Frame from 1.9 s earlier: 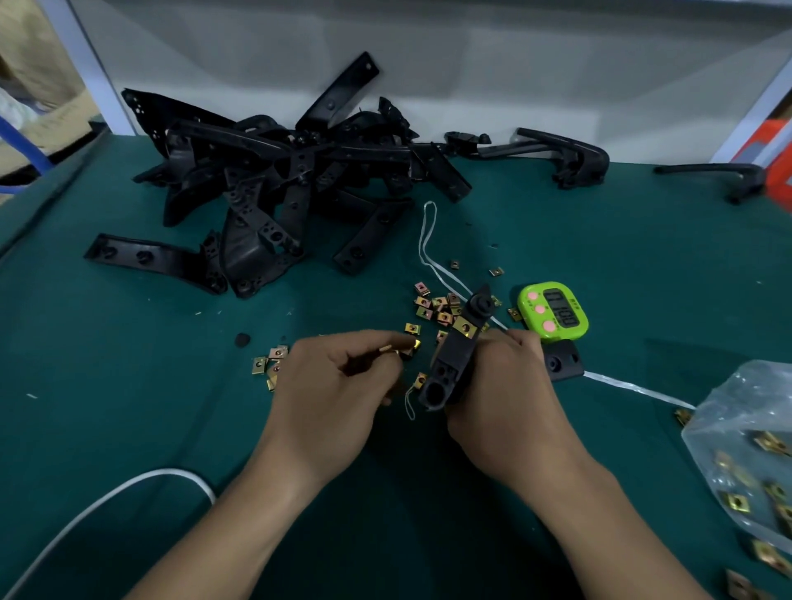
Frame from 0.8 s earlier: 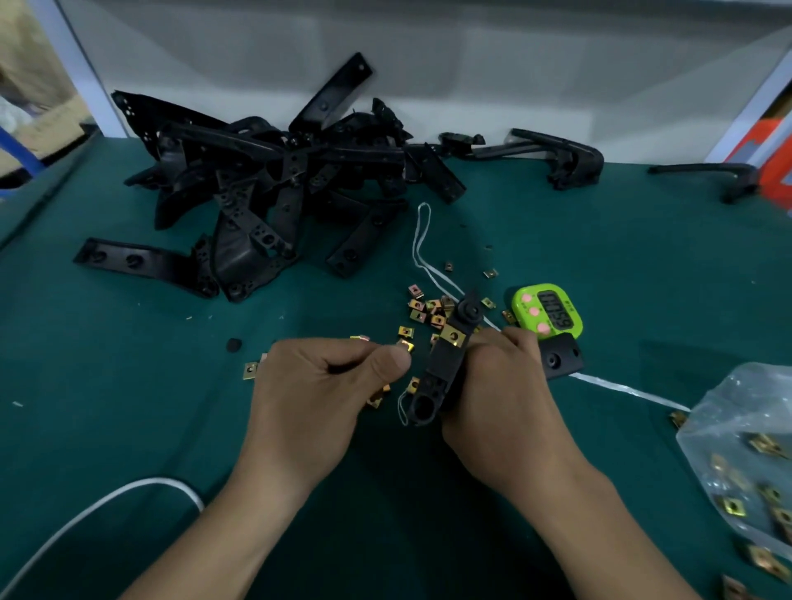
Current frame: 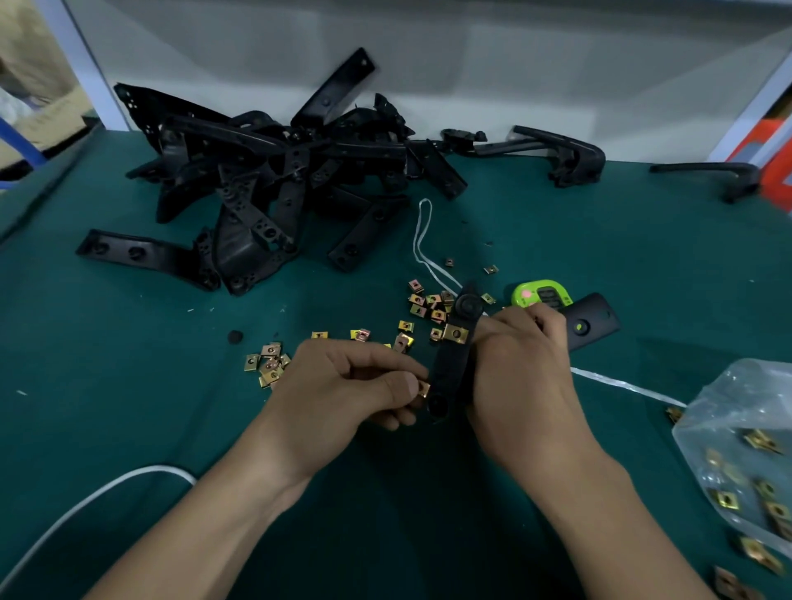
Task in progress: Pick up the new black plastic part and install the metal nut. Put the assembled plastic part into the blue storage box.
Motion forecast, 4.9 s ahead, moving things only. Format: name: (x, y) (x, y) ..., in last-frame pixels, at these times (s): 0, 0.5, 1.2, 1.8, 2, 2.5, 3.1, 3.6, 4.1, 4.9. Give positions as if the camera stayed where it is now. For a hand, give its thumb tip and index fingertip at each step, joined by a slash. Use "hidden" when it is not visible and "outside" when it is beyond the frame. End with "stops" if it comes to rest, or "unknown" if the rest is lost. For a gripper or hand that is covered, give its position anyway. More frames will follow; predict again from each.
black plastic bracket: (460, 359) (453, 361) (444, 368) (452, 368) (449, 365) (445, 359) (458, 354) outside outside hidden
brass clip nut: (422, 388) (424, 388) (430, 381) (435, 375) (429, 372) (417, 366) (394, 322) outside hidden hidden
left hand: (409, 382)/(424, 376) (420, 381)/(426, 373) (438, 383)/(491, 347) (450, 410)/(476, 338) (458, 393)/(450, 331) (440, 382)/(431, 359) (410, 325)/(419, 338) outside outside (493, 292)/(534, 296)
right hand: (495, 391)/(469, 381) (482, 393)/(465, 386) (456, 389)/(466, 391) (486, 391)/(477, 394) (467, 386)/(473, 389) (461, 395)/(465, 394) (503, 398)/(500, 361) outside outside (580, 293)/(564, 272)

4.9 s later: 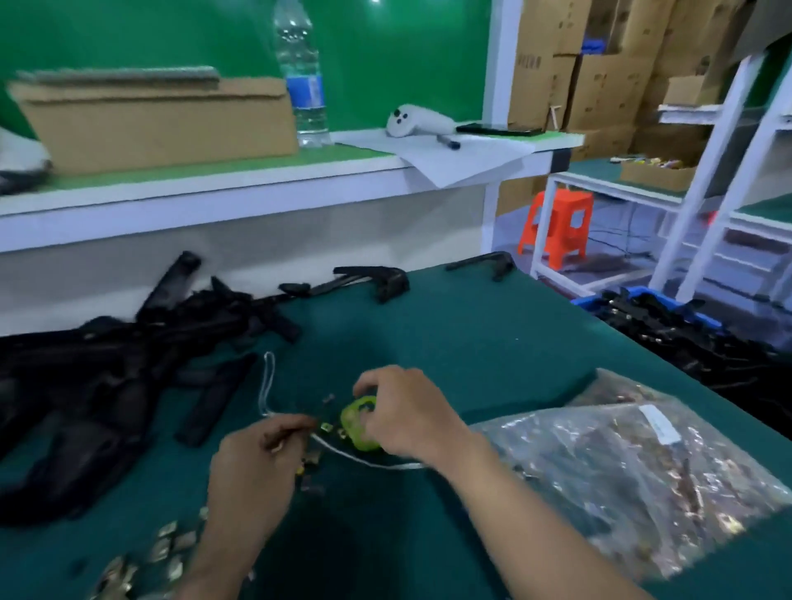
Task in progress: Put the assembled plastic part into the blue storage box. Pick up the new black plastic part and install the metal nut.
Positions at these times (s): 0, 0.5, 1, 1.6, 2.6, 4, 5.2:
black plastic bracket: (217, 396) (217, 396) (222, 361) (306, 515) (288, 542) (260, 550) (260, 527)
brass clip nut: hidden hidden hidden hidden hidden (241, 499) (212, 500)
left hand: (299, 434)/(321, 431) (234, 504)/(234, 481) (189, 489)/(201, 492) (188, 508)/(196, 496) (196, 520)/(212, 489) (233, 504)/(231, 499) (208, 492)/(203, 488)
right hand: (361, 411)/(351, 396) (238, 402)/(211, 359) (234, 382)/(218, 363) (289, 483)/(283, 472) (280, 493)/(259, 473) (250, 503)/(233, 504) (231, 575)/(277, 526)

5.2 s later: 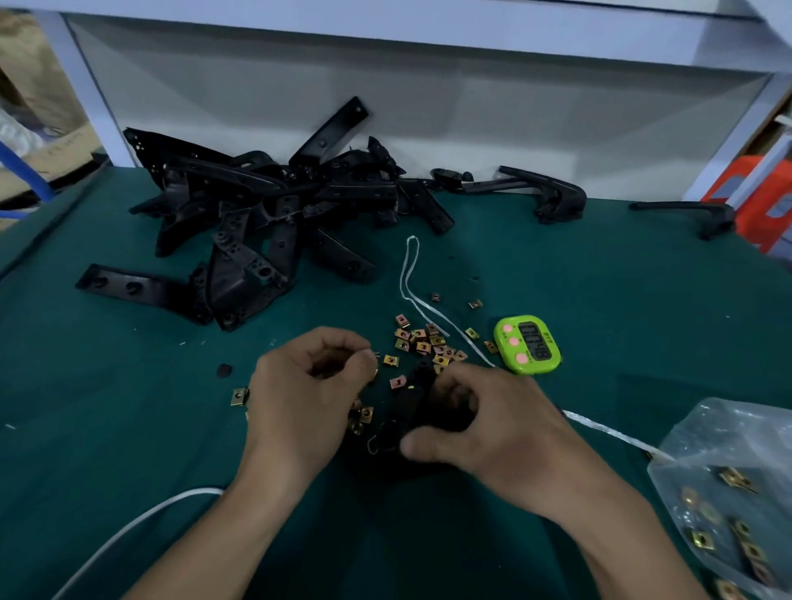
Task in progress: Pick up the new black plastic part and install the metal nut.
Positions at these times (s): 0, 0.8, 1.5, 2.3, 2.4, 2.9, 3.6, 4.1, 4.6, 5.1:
black plastic bracket: (421, 408) (420, 379) (416, 390) (448, 369) (459, 362) (450, 364) (442, 366) (442, 367) (442, 368) (428, 383)
brass clip nut: (375, 360) (389, 360) (389, 362) (439, 338) (452, 331) (444, 333) (437, 335) (435, 336) (435, 337) (413, 354)
brass clip nut: hidden hidden hidden hidden hidden hidden (376, 380) (371, 367) (378, 372) (400, 398)
left hand: (371, 351)/(371, 344) (380, 368)/(393, 346) (381, 352)/(386, 386) (363, 355)/(382, 336) (356, 367)/(373, 354) (369, 382)/(366, 384) (402, 397)/(394, 376) (374, 377)/(390, 364) (384, 381)/(392, 370) (398, 390)/(396, 398)
right hand: (399, 445)/(436, 415) (362, 442)/(403, 380) (387, 452)/(418, 404) (411, 413)/(445, 379) (419, 402)/(461, 375) (404, 407)/(439, 376) (390, 417)/(427, 373) (389, 419)/(427, 376) (395, 417)/(431, 378) (403, 426)/(433, 390)

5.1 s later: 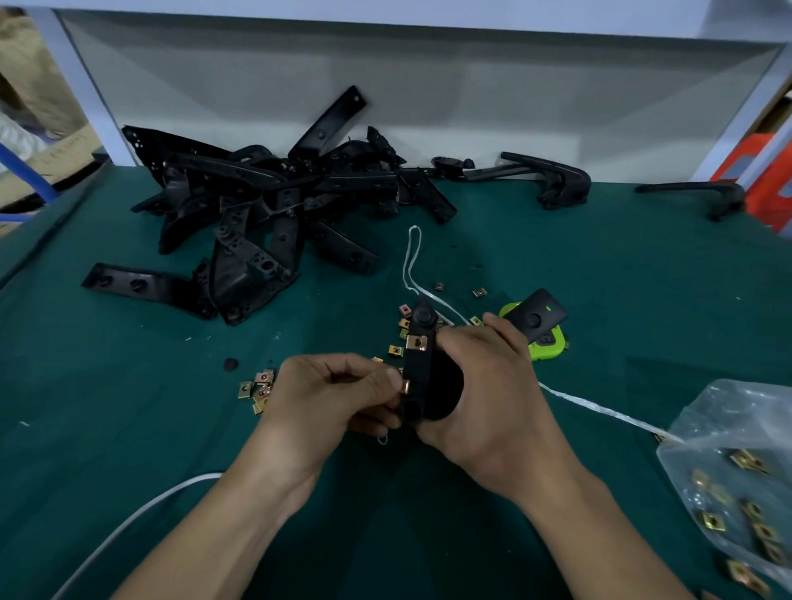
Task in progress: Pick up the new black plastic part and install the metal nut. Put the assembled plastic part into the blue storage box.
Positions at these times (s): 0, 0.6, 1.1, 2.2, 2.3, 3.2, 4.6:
black plastic bracket: (433, 371) (431, 365) (427, 360) (397, 373) (400, 375) (543, 366) hidden
brass clip nut: (417, 343) (414, 340) (413, 337) (388, 352) (391, 352) (482, 300) hidden
brass clip nut: (405, 386) (399, 387) (395, 379) (364, 397) (367, 397) hidden hidden
left hand: (402, 378)/(401, 387) (395, 371)/(399, 386) (389, 363)/(403, 379) (412, 371)/(426, 327) (414, 370)/(429, 335) (493, 323)/(505, 279) outside
right hand: (409, 415)/(438, 377) (410, 405)/(432, 375) (412, 404)/(426, 366) (414, 413)/(409, 400) (415, 415)/(412, 403) (609, 415)/(594, 397) outside

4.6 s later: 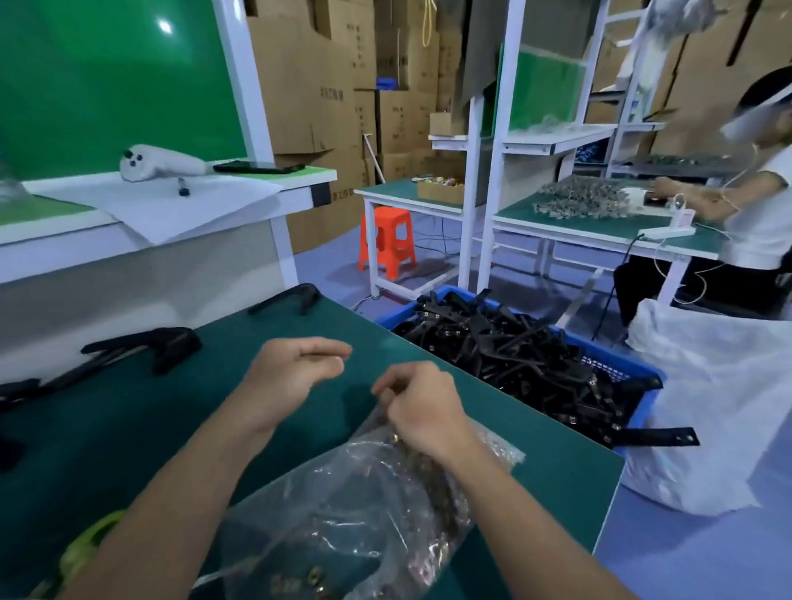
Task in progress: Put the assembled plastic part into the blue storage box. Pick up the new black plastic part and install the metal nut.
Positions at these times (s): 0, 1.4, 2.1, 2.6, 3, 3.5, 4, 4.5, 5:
left hand: (342, 367)/(354, 352) outside outside outside outside outside outside outside outside
right hand: (389, 395)/(371, 399) outside outside outside outside outside outside outside outside

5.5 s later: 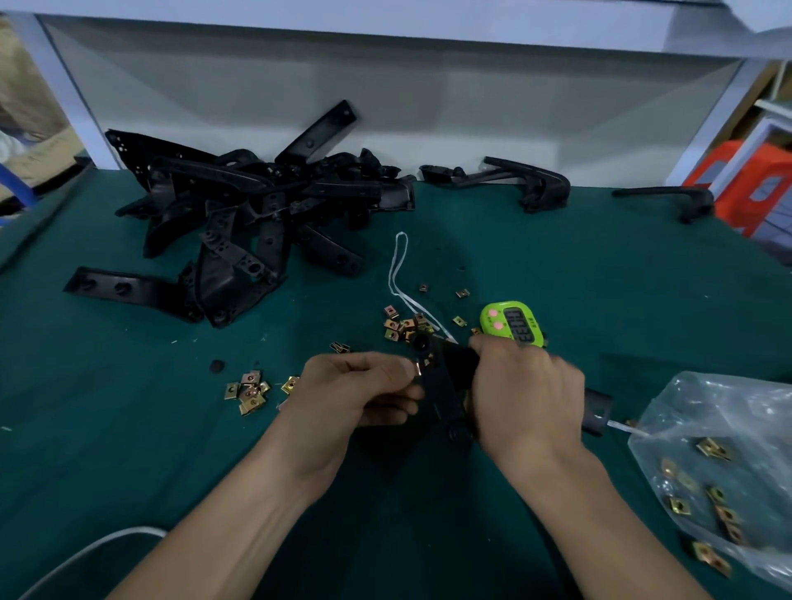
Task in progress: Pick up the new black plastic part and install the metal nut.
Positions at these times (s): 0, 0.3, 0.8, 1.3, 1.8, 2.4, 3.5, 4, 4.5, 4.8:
black plastic bracket: (453, 381) (444, 380) (434, 397) (431, 389) (473, 364) (468, 362) (461, 367) (452, 372) (447, 369) (456, 364)
brass clip nut: (417, 369) (416, 367) (415, 365) (412, 365) (455, 332) (447, 336) (438, 338) (426, 346) (421, 343) (434, 341)
left hand: (413, 363)/(420, 373) (406, 359)/(417, 375) (430, 358)/(441, 385) (410, 349)/(394, 390) (380, 372)/(385, 351) (409, 378)/(414, 373) (447, 377)/(461, 418) (447, 391)/(447, 430) (428, 374)/(440, 428) (439, 391)/(452, 426)
right hand: (507, 369)/(481, 364) (505, 386)/(478, 383) (449, 405)/(437, 370) (436, 395)/(436, 380) (491, 374)/(490, 370) (493, 376)/(483, 363) (488, 380)/(476, 356) (489, 374)/(476, 360) (488, 374)/(477, 368) (491, 373)/(481, 363)

